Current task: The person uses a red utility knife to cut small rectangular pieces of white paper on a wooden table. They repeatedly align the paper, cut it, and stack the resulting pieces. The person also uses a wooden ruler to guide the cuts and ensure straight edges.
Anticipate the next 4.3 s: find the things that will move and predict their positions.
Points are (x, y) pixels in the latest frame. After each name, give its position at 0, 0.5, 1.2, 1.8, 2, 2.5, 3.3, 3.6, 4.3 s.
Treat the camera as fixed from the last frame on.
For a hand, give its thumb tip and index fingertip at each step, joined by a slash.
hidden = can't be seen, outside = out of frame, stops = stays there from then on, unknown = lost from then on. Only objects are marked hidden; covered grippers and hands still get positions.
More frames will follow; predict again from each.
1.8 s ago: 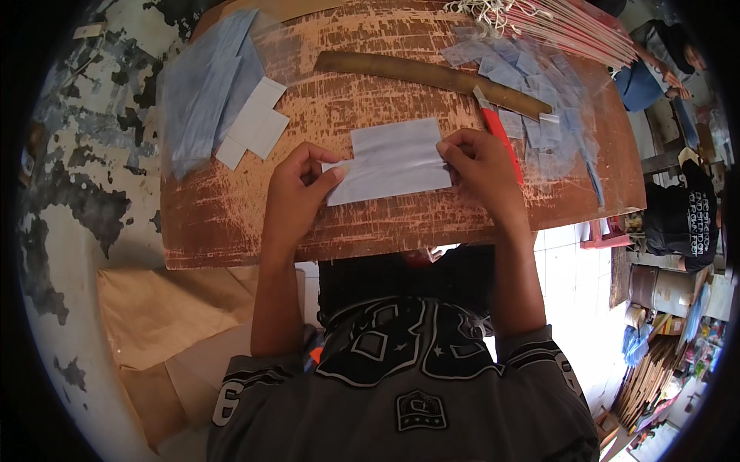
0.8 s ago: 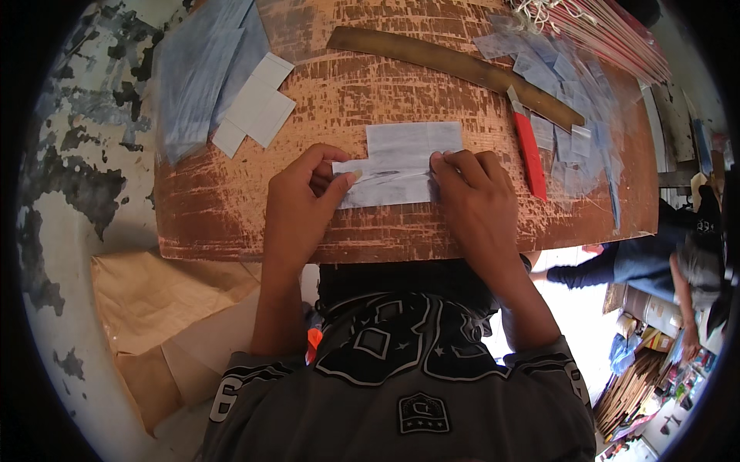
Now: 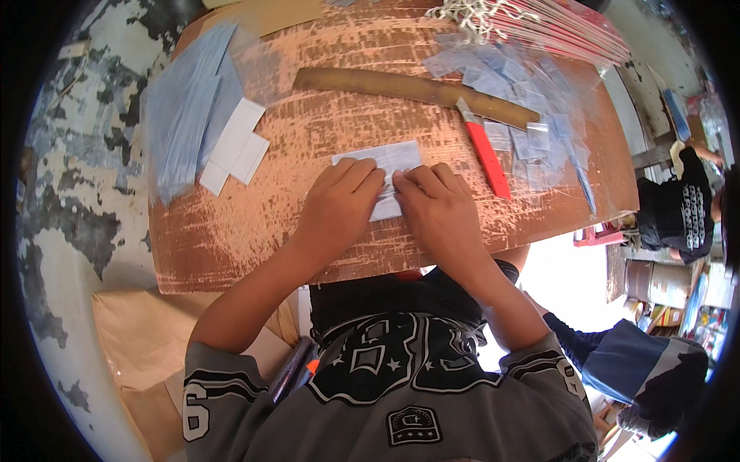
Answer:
wooden ruler: (421, 90) (421, 90) (421, 90) (418, 89) (407, 83) (402, 44) (400, 176) (383, 187) (370, 197)
red utility knife: (483, 149) (479, 147) hidden hidden hidden hidden (539, 101) stops
left hand: (378, 194)/(380, 178) (378, 191)/(381, 177) (377, 193)/(382, 176) (378, 191)/(383, 175) (379, 190)/(383, 175) (380, 189)/(384, 175) (373, 186)/(372, 156) (380, 186)/(372, 138) (378, 188)/(375, 139)
right hand: (408, 200)/(403, 181) (473, 158)/(491, 147) (493, 107)/(502, 85) (480, 120)/(487, 93) (478, 114)/(487, 91) (482, 74)/(494, 75) (402, 271)/(438, 205) (377, 281)/(413, 219) (371, 296)/(404, 231)

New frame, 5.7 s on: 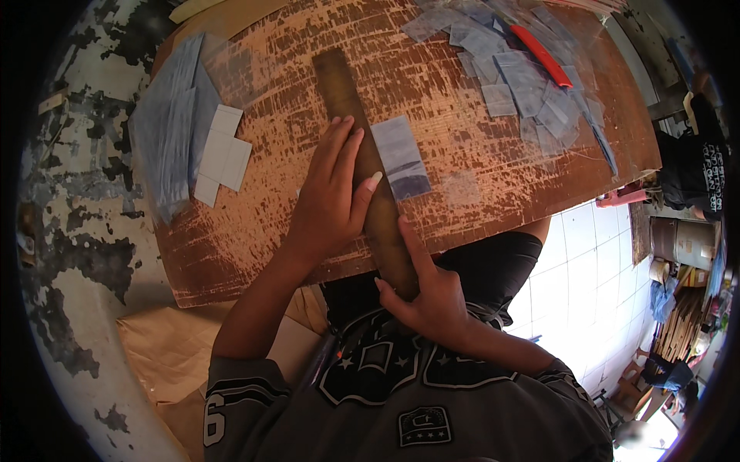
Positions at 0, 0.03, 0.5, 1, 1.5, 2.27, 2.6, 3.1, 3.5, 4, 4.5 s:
red utility knife: (539, 52) (539, 52) (539, 52) (539, 52) (539, 52) (534, 36) (458, 86) (427, 140) (422, 141) (412, 140) (416, 139)
right hand: (382, 287)/(410, 216) (382, 286)/(410, 215) (383, 286)/(410, 215) (384, 286)/(410, 218) (442, 253)/(466, 203) (536, 46)/(545, 37) (476, 97)/(468, 96) (440, 161)/(452, 140) stops

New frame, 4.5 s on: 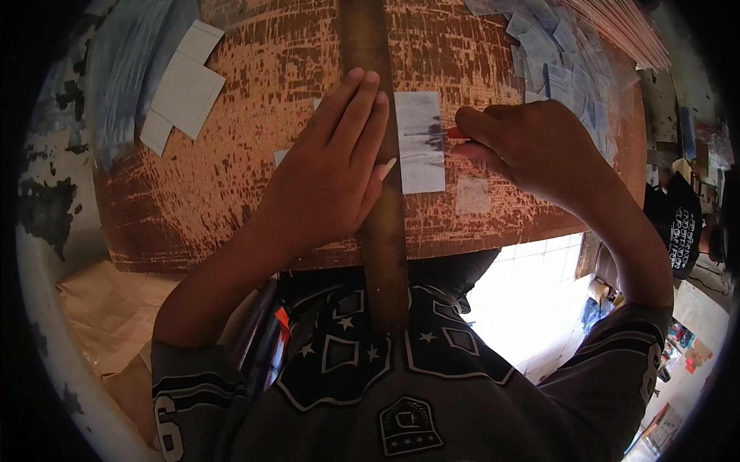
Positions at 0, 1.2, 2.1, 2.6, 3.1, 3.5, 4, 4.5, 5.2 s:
red utility knife: (461, 134) (490, 139) (468, 135) (461, 135) (467, 135) (479, 135) (493, 136) (521, 43) (527, 68)
right hand: (456, 155)/(474, 132) (482, 157)/(493, 135) (457, 150)/(474, 136) (450, 151)/(469, 136) (462, 153)/(478, 133) (476, 155)/(488, 135) (492, 147)/(500, 135) (515, 54)/(527, 41) (425, 119)/(420, 98)

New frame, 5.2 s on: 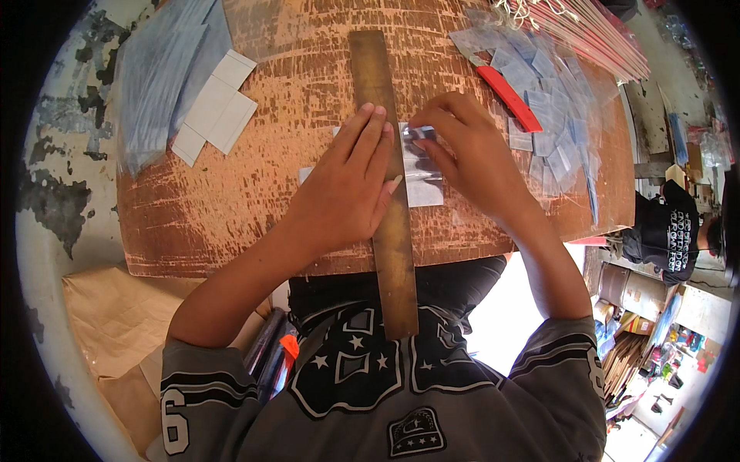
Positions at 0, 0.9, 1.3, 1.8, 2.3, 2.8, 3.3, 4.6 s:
wooden ruler: (386, 182) (389, 185) (388, 188) (386, 187) (386, 187) (388, 190) (386, 192) (329, 189)
left hand: (387, 181)/(386, 130) (387, 180)/(386, 128) (389, 180)/(386, 129) (391, 181)/(388, 129) (392, 182)/(388, 129) (390, 180)/(389, 128) (399, 190)/(384, 124) (357, 198)/(317, 122)
right hand: (424, 144)/(420, 126) (461, 132)/(454, 112) (422, 139)/(423, 120) (425, 141)/(415, 128) (433, 147)/(419, 143) (422, 142)/(414, 126) (419, 140)/(415, 123) (408, 137)/(408, 120)

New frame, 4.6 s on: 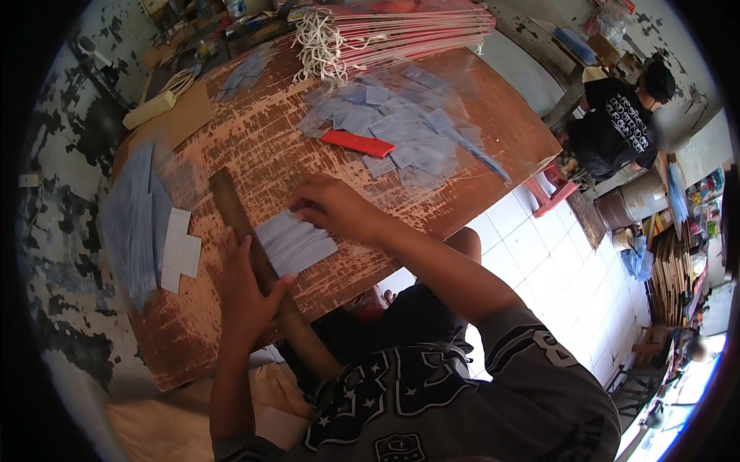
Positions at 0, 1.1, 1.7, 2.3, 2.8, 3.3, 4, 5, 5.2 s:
wooden ruler: (265, 277) (234, 277) stops
red utility knife: (351, 141) (351, 141) (351, 141) (351, 141) (351, 141) (351, 141) (353, 139) (312, 183) (309, 184)
clear plastic sheet: (290, 245) (288, 245) (285, 240) (304, 280) (267, 239) (266, 275) (256, 230) (290, 160) (288, 164)
left hand: (292, 277)/(244, 237) (283, 285)/(250, 250) (280, 281)/(252, 253) (280, 304)/(267, 298) (277, 277)/(280, 259) (264, 286)/(268, 278) (242, 225)/(243, 216) (279, 147)/(266, 143) (278, 147)/(275, 128)
right hand: (302, 217)/(295, 206) (308, 209)/(298, 196) (308, 201)/(294, 181) (354, 262)/(337, 257) (323, 251)/(320, 240) (315, 291)/(312, 288) (350, 148)/(351, 129) (317, 190)/(295, 170) (315, 190)/(293, 174)

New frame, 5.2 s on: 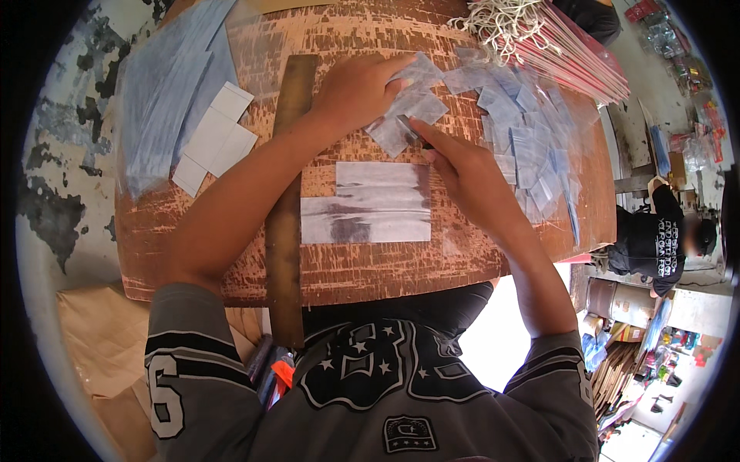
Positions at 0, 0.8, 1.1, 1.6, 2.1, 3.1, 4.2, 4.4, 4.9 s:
red utility knife: (428, 144) (426, 140) (427, 142) (435, 152) (450, 165) (429, 142) (430, 143) (429, 140) (435, 147)
right hand: (432, 156)/(416, 122) (434, 147)/(415, 119) (437, 151)/(417, 121) (444, 159)/(423, 129) (459, 178)/(436, 141) (432, 152)/(415, 116) (433, 151)/(416, 118) (433, 149)/(415, 118) (442, 158)/(424, 129)

